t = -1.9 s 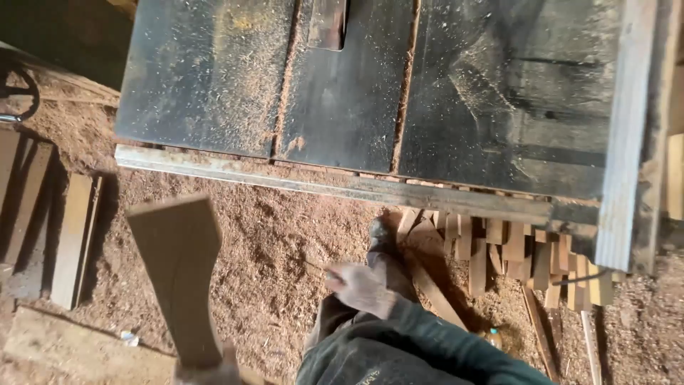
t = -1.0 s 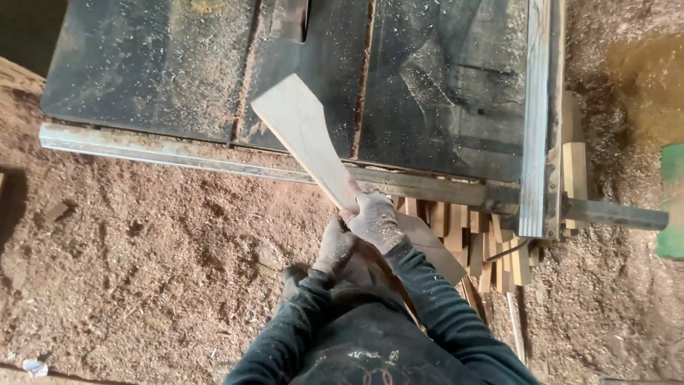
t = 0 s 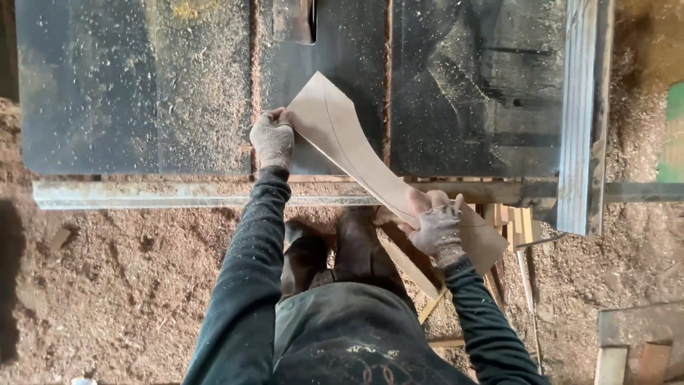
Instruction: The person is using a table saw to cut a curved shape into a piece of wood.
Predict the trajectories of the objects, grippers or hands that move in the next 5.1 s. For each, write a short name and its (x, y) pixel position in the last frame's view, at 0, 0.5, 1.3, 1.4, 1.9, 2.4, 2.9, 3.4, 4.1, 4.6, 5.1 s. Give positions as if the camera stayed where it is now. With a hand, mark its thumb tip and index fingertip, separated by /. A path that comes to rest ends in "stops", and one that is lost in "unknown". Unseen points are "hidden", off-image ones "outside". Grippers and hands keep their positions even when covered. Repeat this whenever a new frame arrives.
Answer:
curved wooden board: (385, 184) (375, 162) (371, 138) (371, 138) (369, 128) (368, 117) (368, 108) (368, 134) (372, 124) (372, 121) (370, 100)
left hand: (286, 112)/(283, 110) (279, 71)/(277, 76) (277, 50)/(275, 58) (277, 50)/(275, 57) (275, 42)/(274, 50) (276, 26)/(275, 36) (276, 14)/(274, 24) (278, 43)/(277, 52) (278, 37)/(277, 47) (278, 33)/(276, 46) (276, 18)/(276, 29)
right hand: (399, 226)/(412, 195) (383, 203)/(394, 166) (382, 184)/(392, 145) (383, 183)/(393, 144) (381, 180)/(391, 140) (381, 169)/(390, 127) (383, 157)/(392, 119) (382, 179)/(394, 144) (388, 171)/(396, 134) (390, 169)/(397, 129) (389, 156)/(395, 112)

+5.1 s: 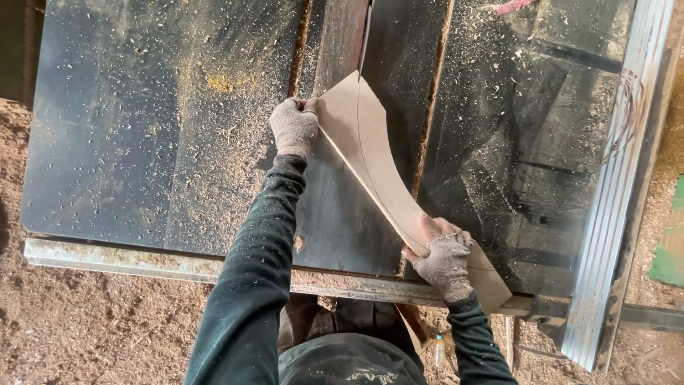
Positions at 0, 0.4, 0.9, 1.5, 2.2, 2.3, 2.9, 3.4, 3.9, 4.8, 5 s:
curved wooden board: (397, 200) (396, 202) (395, 191) (393, 180) (397, 156) (397, 152) (399, 136) (406, 120) (463, 148) (472, 196) (469, 200)
triangular wood offcut: hidden hidden hidden hidden hidden hidden hidden (354, 31) outside outside hidden
left hand: (314, 99)/(311, 107) (314, 100)/(311, 108) (316, 87)/(312, 95) (317, 77)/(315, 85) (324, 53)/(322, 62) (325, 49)/(322, 57) (330, 32)/(324, 45) (332, 14)/(326, 24) outside outside outside
right hand: (406, 257)/(420, 215) (404, 255)/(418, 215) (403, 248)/(421, 208) (398, 229)/(421, 197) (403, 207)/(426, 176) (403, 203)/(427, 171) (405, 185)/(429, 149) (409, 168)/(434, 132) (448, 193)/(487, 168) (451, 239)/(494, 213) (451, 242)/(487, 214)

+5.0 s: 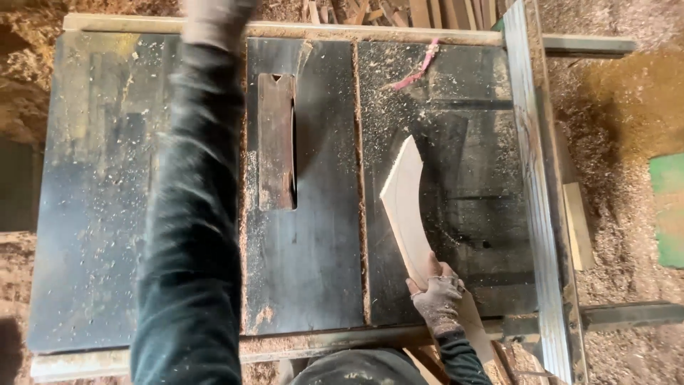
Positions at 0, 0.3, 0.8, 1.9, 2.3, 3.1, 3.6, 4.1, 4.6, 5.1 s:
curved wooden board: (415, 243) (393, 260) (361, 298) (349, 273) (348, 271) (351, 264) (348, 269) (344, 259) (346, 265) (347, 264)
left hand: (279, 112)/(269, 117) (380, 334)/(365, 327) outside (423, 360)/(412, 343) (429, 367)/(431, 354) (437, 353)/(439, 351) (437, 362)/(437, 359) (426, 353)/(430, 350) (430, 350)/(434, 353) (432, 352)/(434, 352)
right hand: (409, 283)/(432, 252) (394, 304)/(409, 269) (356, 325)/(369, 293) (338, 242)/(335, 224) (337, 244)/(334, 228) (339, 237)/(337, 220) (338, 244)/(334, 228) (334, 229)/(332, 213) (335, 239)/(333, 222) (336, 238)/(333, 221)

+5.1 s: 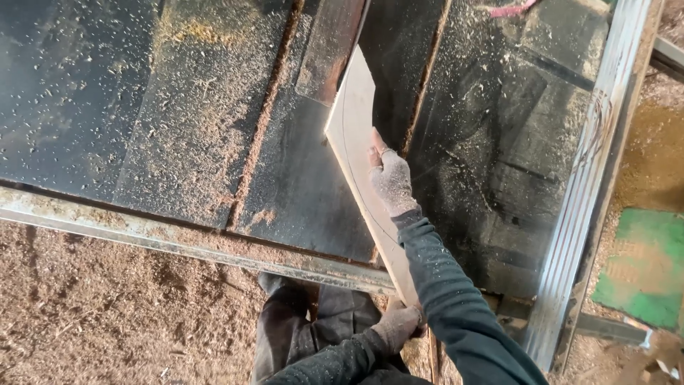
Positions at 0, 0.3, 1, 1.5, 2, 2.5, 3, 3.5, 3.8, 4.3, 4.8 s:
curved wooden board: (367, 188) (365, 192) (363, 188) (365, 169) (365, 167) (365, 162) (362, 155) (368, 153) (368, 150) (371, 140) (364, 160)
left hand: (421, 305)/(423, 305) (423, 309)/(423, 306) (410, 310)/(409, 307) (413, 289)/(416, 293) (415, 298)/(417, 298) (419, 294)/(420, 287) (428, 334)/(438, 305) (404, 277)/(404, 259) (391, 263)/(396, 253) (395, 253)/(401, 243) (385, 262)/(402, 263)
right hand: (372, 150)/(374, 130) (372, 156)/(373, 136) (368, 151)/(371, 131) (357, 167)/(377, 134) (370, 172)/(375, 143) (374, 163)/(375, 138) (365, 165)/(376, 133) (361, 180)/(384, 142) (363, 171)/(381, 136) (365, 159)/(385, 124) (359, 180)/(378, 145)

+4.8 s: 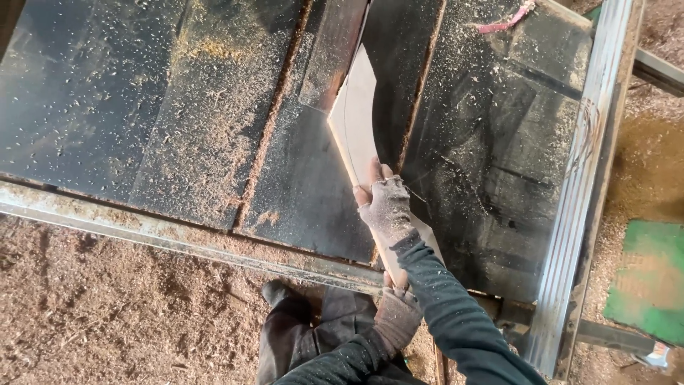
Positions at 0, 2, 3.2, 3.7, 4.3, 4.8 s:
curved wooden board: (364, 171) (366, 164) (375, 119) (375, 119) (367, 153) (359, 172)
left hand: (386, 270)/(402, 271) (378, 262)/(393, 268) (390, 220)/(407, 217) (390, 222)/(408, 216) (381, 257)/(395, 253) (375, 276)/(399, 270)
right hand: (359, 189)/(377, 156) (358, 192)/(378, 164) (368, 146)/(388, 116) (368, 144)/(387, 116) (361, 183)/(381, 147) (354, 203)/(376, 167)

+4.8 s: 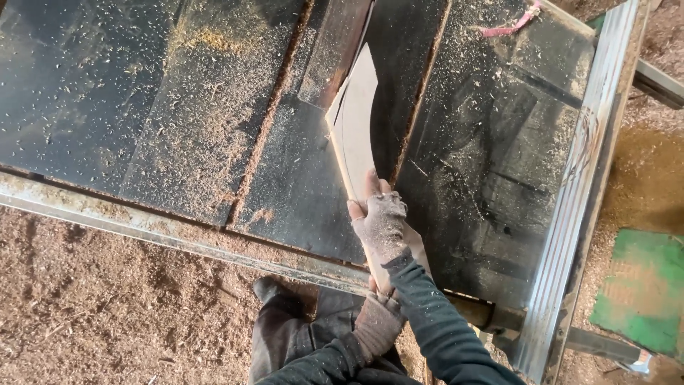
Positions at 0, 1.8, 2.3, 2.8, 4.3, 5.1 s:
curved wooden board: (358, 173) (376, 130) (368, 211) (367, 196) (366, 161) (364, 153)
left hand: (370, 279)/(394, 274) (393, 239)/(406, 231) (405, 369)/(406, 326) (393, 316)/(402, 303) (402, 290)/(400, 264) (395, 289)/(397, 253)
right hand: (352, 205)/(375, 170) (368, 164)/(390, 131) (361, 247)/(384, 212) (357, 219)/(381, 183) (360, 188)/(387, 156) (360, 178)/(386, 147)

